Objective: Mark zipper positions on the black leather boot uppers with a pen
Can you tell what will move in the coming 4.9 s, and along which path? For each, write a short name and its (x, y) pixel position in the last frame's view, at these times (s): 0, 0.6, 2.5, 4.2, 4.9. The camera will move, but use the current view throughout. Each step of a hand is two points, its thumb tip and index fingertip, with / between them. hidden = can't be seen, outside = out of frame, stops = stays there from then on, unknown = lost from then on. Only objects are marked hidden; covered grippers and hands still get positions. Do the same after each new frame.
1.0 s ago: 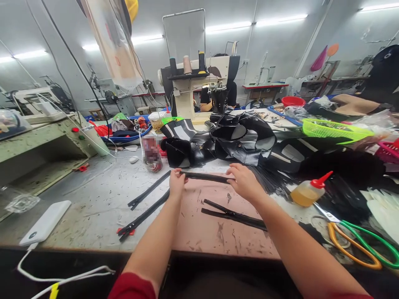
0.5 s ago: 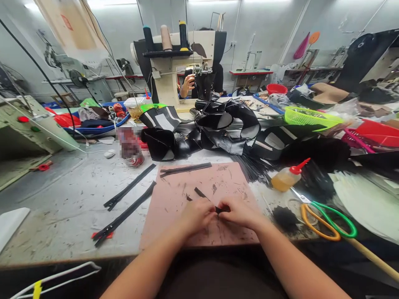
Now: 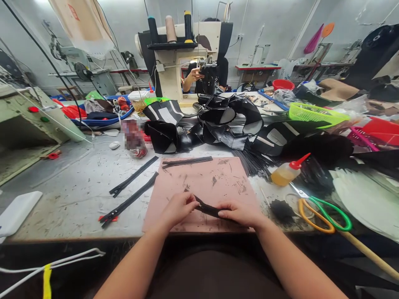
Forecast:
black zipper: (187, 161) (187, 161) (106, 182) stops
black zipper: (211, 210) (208, 210) (215, 215) (203, 201) (198, 205)
black leather boot upper with gold buckle: (221, 131) (221, 131) (221, 131) (206, 147) (190, 172)
left hand: (197, 203)/(193, 207) (183, 206)/(180, 210) (104, 196)/(98, 193) (177, 209)/(182, 207) (185, 190)/(181, 187)
right hand: (220, 216)/(214, 218) (227, 204)/(228, 203) (203, 218)/(195, 220) (209, 160)/(212, 165) (200, 197)/(203, 200)

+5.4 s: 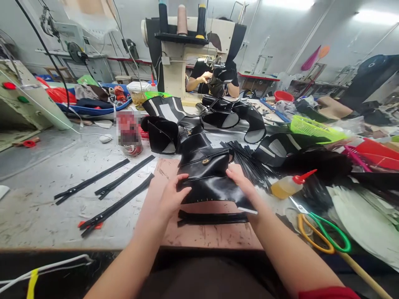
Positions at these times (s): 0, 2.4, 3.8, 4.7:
black leather boot upper with gold buckle: (209, 170) (206, 187) (208, 186) (212, 182)
left hand: (191, 187)/(188, 176) (181, 240)/(189, 225) (203, 236)/(199, 215) (224, 255)/(215, 224)

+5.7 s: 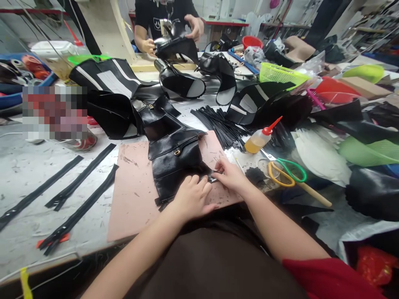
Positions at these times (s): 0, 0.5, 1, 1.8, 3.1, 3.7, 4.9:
black zipper: (187, 190) (189, 194) (188, 186) (188, 186) (182, 189) (178, 190) (192, 214)
black leather boot upper with gold buckle: (177, 159) (177, 162) (174, 159) (173, 159) (172, 157) (173, 155) (189, 172)
scissors with green and orange handles: (281, 168) (281, 168) (280, 164) (277, 174) (256, 202) (275, 196) (276, 167)
left hand: (216, 206)/(209, 186) (220, 208)/(210, 186) (212, 197)/(209, 180) (211, 195)/(207, 182) (211, 194)/(207, 180) (210, 189)/(208, 174) (226, 203)/(228, 203)
right hand: (213, 174)/(217, 171) (218, 184)/(216, 186) (286, 170)/(281, 164) (292, 184)/(287, 166) (247, 188)/(239, 195) (273, 196)/(279, 181) (227, 203)/(229, 205)

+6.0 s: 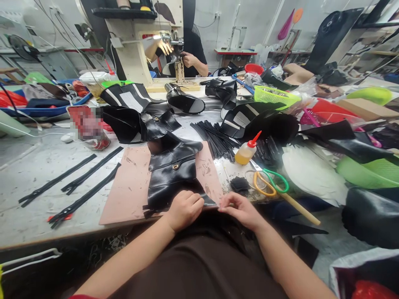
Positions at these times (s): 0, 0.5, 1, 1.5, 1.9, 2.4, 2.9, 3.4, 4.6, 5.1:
black zipper: (173, 209) (179, 212) (173, 200) (165, 184) (168, 172) (153, 165) (167, 192) (159, 200) (163, 207) (163, 214)
black leather boot upper with gold buckle: (175, 173) (175, 176) (168, 172) (177, 194) (181, 173) (179, 165) (177, 206) (173, 205) (180, 200) (180, 202)
left hand: (204, 206)/(204, 203) (133, 191)/(131, 191) (152, 197)/(155, 192) (126, 186)/(130, 186) (143, 177)/(142, 176) (141, 171)/(146, 168) (149, 193)/(149, 194) (151, 199)/(152, 196) (160, 205)/(152, 213) (157, 225)/(153, 226)
right hand: (219, 210)/(222, 210) (215, 210)/(214, 212) (182, 170)/(180, 169) (191, 204)/(185, 191) (195, 212)/(179, 187) (190, 183)/(181, 164) (190, 215)/(178, 221) (163, 210)/(169, 209) (164, 216)/(172, 217) (165, 217)/(173, 219)

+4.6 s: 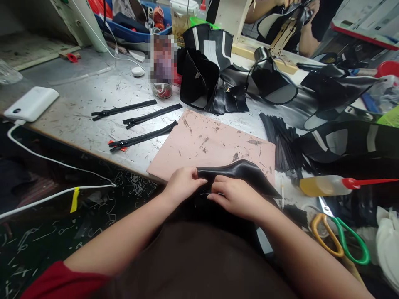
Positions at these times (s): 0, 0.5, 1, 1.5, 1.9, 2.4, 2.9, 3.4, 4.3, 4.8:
black zipper: (209, 184) (208, 191) (209, 194) (208, 194) (210, 195) (206, 193) (205, 191) (205, 191) (214, 188) (219, 188)
black leather boot upper with gold buckle: (232, 189) (232, 192) (231, 196) (230, 197) (231, 197) (231, 194) (231, 193) (231, 193) (230, 188) (228, 186)
left hand: (206, 181)/(196, 183) (199, 198)/(196, 198) (200, 206)/(199, 206) (195, 199)/(193, 205) (202, 196)/(203, 200) (194, 205)/(188, 207) (195, 202)/(202, 200) (198, 202)/(202, 202) (206, 202)/(211, 197) (207, 196)/(215, 194)
right hand: (210, 195)/(214, 199) (210, 196)/(215, 201) (214, 199)/(219, 204) (213, 203)/(218, 205) (215, 204)/(218, 206) (209, 197)/(214, 202) (209, 194)/(214, 199) (209, 194)/(214, 196) (218, 191)/(227, 191) (228, 189)/(232, 194)

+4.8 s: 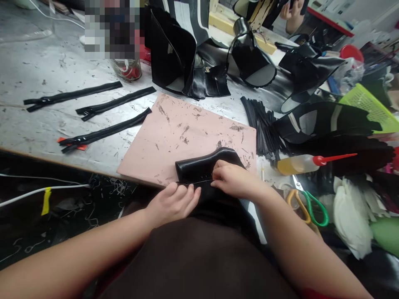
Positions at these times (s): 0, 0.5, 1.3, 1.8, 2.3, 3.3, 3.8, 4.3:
black zipper: (203, 183) (207, 181) (213, 176) (205, 178) (208, 176) (204, 176) (200, 176) (207, 179)
black leather boot upper with gold buckle: (212, 179) (213, 178) (217, 175) (214, 175) (218, 173) (219, 173) (217, 173) (219, 176)
white marking pen: (262, 174) (262, 174) hidden hidden hidden hidden (265, 172) (263, 192)
left hand: (190, 194)/(198, 190) (201, 201)/(208, 190) (205, 194)/(212, 187) (222, 198)/(226, 182) (223, 195)/(225, 186) (219, 197)/(230, 184) (224, 202)/(237, 184) (200, 199)/(209, 189)
right hand: (212, 183)/(216, 187) (211, 179)/(212, 180) (233, 179)/(238, 186) (229, 175)/(233, 179) (246, 174)/(252, 176) (243, 174)/(255, 171) (264, 171)/(265, 163) (247, 184)/(240, 185)

